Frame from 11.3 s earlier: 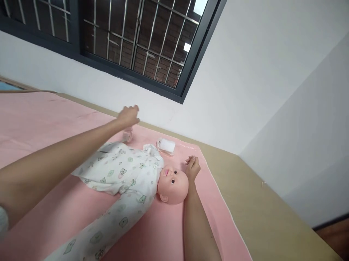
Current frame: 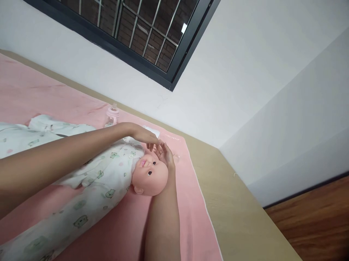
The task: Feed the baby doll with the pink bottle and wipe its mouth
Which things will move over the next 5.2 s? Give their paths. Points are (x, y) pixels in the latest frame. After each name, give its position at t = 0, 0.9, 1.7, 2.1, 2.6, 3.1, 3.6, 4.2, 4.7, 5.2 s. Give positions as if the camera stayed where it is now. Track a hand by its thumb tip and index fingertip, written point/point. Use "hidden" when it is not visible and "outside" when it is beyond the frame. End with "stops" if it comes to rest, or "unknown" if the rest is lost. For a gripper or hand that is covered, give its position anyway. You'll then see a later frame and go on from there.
white wipe cloth: (153, 132) (153, 132) (160, 138) (140, 140) (150, 135) (128, 166) (130, 170) (131, 163) (139, 158) (136, 166)
left hand: (160, 146)/(156, 150) (132, 124)/(134, 133) (133, 132)/(146, 126) (145, 134)/(144, 131) (153, 122)/(150, 124) (138, 159)/(135, 159) (139, 163)/(135, 160) (138, 155)/(141, 155) (144, 150)/(148, 153) (141, 161)/(140, 162)
right hand: (165, 141)/(160, 141) (161, 136)/(157, 136) (166, 133)/(163, 132) (150, 126)/(145, 127) (148, 120)/(156, 106) (169, 129)/(169, 127) (162, 147)/(163, 145) stops

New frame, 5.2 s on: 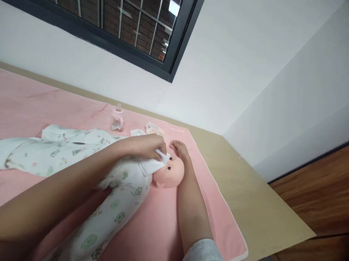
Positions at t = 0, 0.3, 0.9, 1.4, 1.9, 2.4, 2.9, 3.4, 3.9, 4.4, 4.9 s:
white wipe cloth: (154, 164) (155, 160) (149, 162) (148, 160) (151, 156) (153, 156) (156, 157) (155, 143) (154, 136) (167, 133) (162, 112)
left hand: (160, 159)/(158, 160) (159, 154)/(160, 155) (156, 158)/(156, 160) (153, 155)/(156, 154) (156, 151)/(160, 150) (157, 150)/(161, 150) (159, 153)/(162, 154) (153, 136)/(158, 139) (149, 125)/(155, 127) (117, 96)/(122, 95) (107, 90)/(112, 92)
right hand: (173, 143)/(173, 141) (173, 142)/(173, 140) (173, 142)/(173, 141) (173, 142)/(173, 141) (173, 142)/(174, 140) (173, 143)/(173, 140) (173, 142)/(174, 140) (176, 133)/(176, 132) (150, 130)/(155, 128) (174, 129)/(173, 122) (166, 116)/(164, 113)

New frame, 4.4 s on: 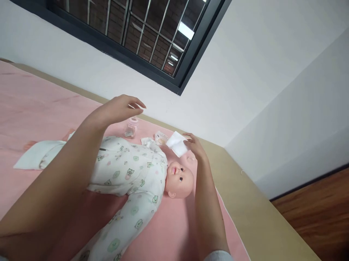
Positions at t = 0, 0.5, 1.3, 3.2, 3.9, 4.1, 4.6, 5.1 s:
pink baby bottle: (131, 127) (131, 127) (131, 127) (143, 123) (176, 136) (179, 136) (195, 144) (190, 154)
white wipe cloth: (177, 144) (172, 123) (165, 139) stops
clear bottle cap: (190, 157) (190, 157) (190, 157) hidden (192, 133) (194, 131) (203, 138) (195, 147)
left hand: (142, 112)/(144, 109) (135, 106)/(136, 107) (133, 112)/(134, 112) (147, 128)/(144, 116) (178, 143)/(176, 118) (179, 144)/(178, 117) (173, 142)/(171, 128) (137, 108)/(131, 98)
right hand: (185, 141)/(183, 134) (176, 127)/(174, 125) (179, 136)/(179, 135) unknown

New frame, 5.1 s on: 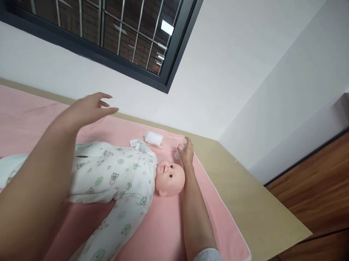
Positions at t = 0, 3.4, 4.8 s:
right hand: (180, 147)/(185, 137) (198, 153)/(198, 153) (192, 144)/(191, 142)

